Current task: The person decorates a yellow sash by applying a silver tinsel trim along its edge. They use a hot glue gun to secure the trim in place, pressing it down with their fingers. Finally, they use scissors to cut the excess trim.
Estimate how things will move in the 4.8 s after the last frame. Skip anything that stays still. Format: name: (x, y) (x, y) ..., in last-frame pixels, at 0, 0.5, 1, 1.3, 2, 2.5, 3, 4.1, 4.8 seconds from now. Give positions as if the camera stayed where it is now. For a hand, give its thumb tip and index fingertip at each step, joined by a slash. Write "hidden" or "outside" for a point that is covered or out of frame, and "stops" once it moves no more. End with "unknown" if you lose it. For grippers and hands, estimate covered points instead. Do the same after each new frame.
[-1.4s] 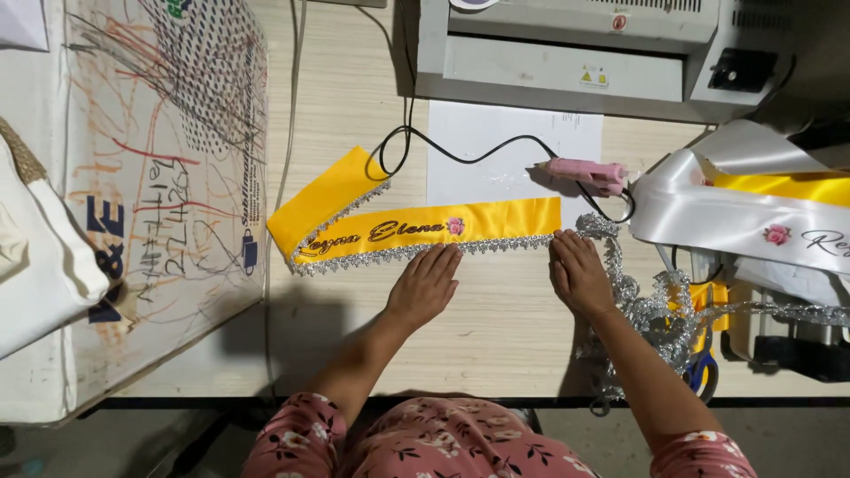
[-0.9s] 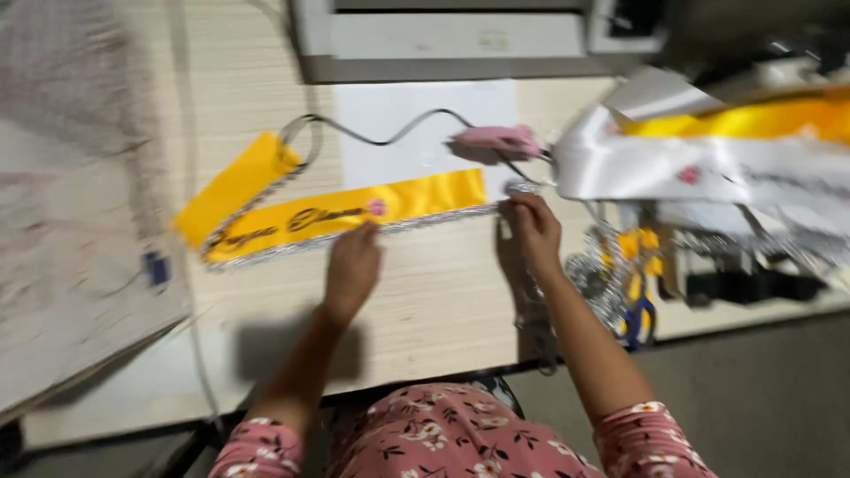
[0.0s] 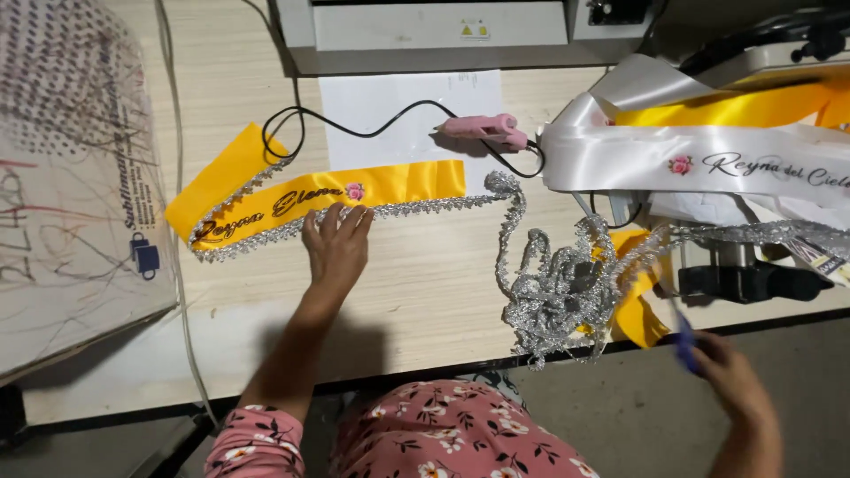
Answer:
yellow satin sash with lettering: (299, 200) (299, 200) (299, 200) (299, 200) (324, 209) (329, 202) (328, 196) (326, 195) (334, 196)
blue-handled scissors: (681, 329) (701, 286) (760, 305) (512, 212) (510, 174) (508, 297) (490, 247) (489, 240) (492, 237)
silver tinsel trim: (560, 289) (563, 265) (577, 252) (577, 252) (592, 248) (575, 251) stops
left hand: (358, 231)/(367, 213) (368, 234)/(360, 207) (378, 237)/(368, 210) (360, 240)/(355, 221) (476, 210)/(473, 211) (473, 196)/(470, 199) (469, 197)/(471, 199) (478, 194)/(482, 182) (484, 197)/(491, 199)
right hand: (690, 349)/(691, 338) (689, 307)/(697, 291) (759, 316)/(756, 269) (505, 225)/(503, 198) (505, 206)/(509, 197) (510, 333)/(494, 307) (494, 282)/(475, 267) (500, 279)/(473, 273) (502, 279)/(476, 270)

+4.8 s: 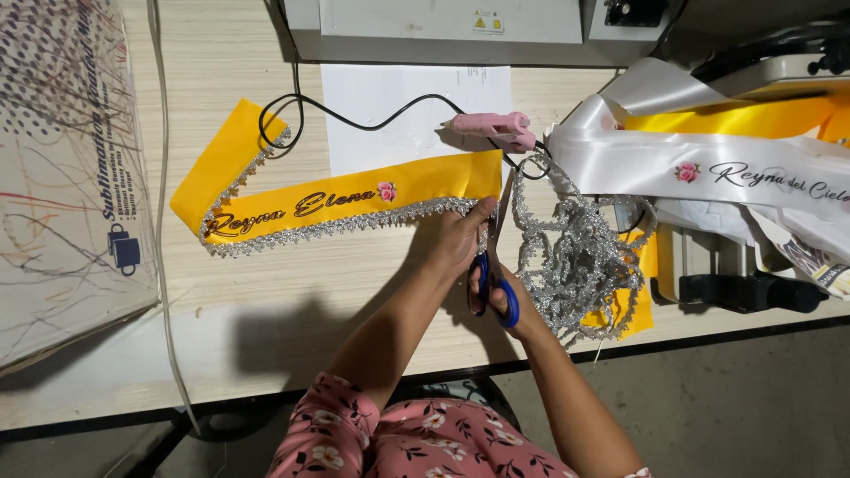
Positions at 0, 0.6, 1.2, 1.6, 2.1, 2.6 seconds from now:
blue-handled scissors: (493, 248) (493, 247) (489, 242) (486, 240) (486, 237) (578, 239)
left hand: (485, 204)/(491, 204) (490, 207)/(492, 199) (485, 205)/(490, 208) (485, 202)/(480, 227) (480, 201)/(477, 224) (486, 230)/(462, 235)
right hand: (502, 295)/(473, 280) (501, 291)/(473, 280) (498, 288)/(469, 272) (498, 285)/(469, 265) (492, 279)/(469, 270) (568, 273)/(593, 255)

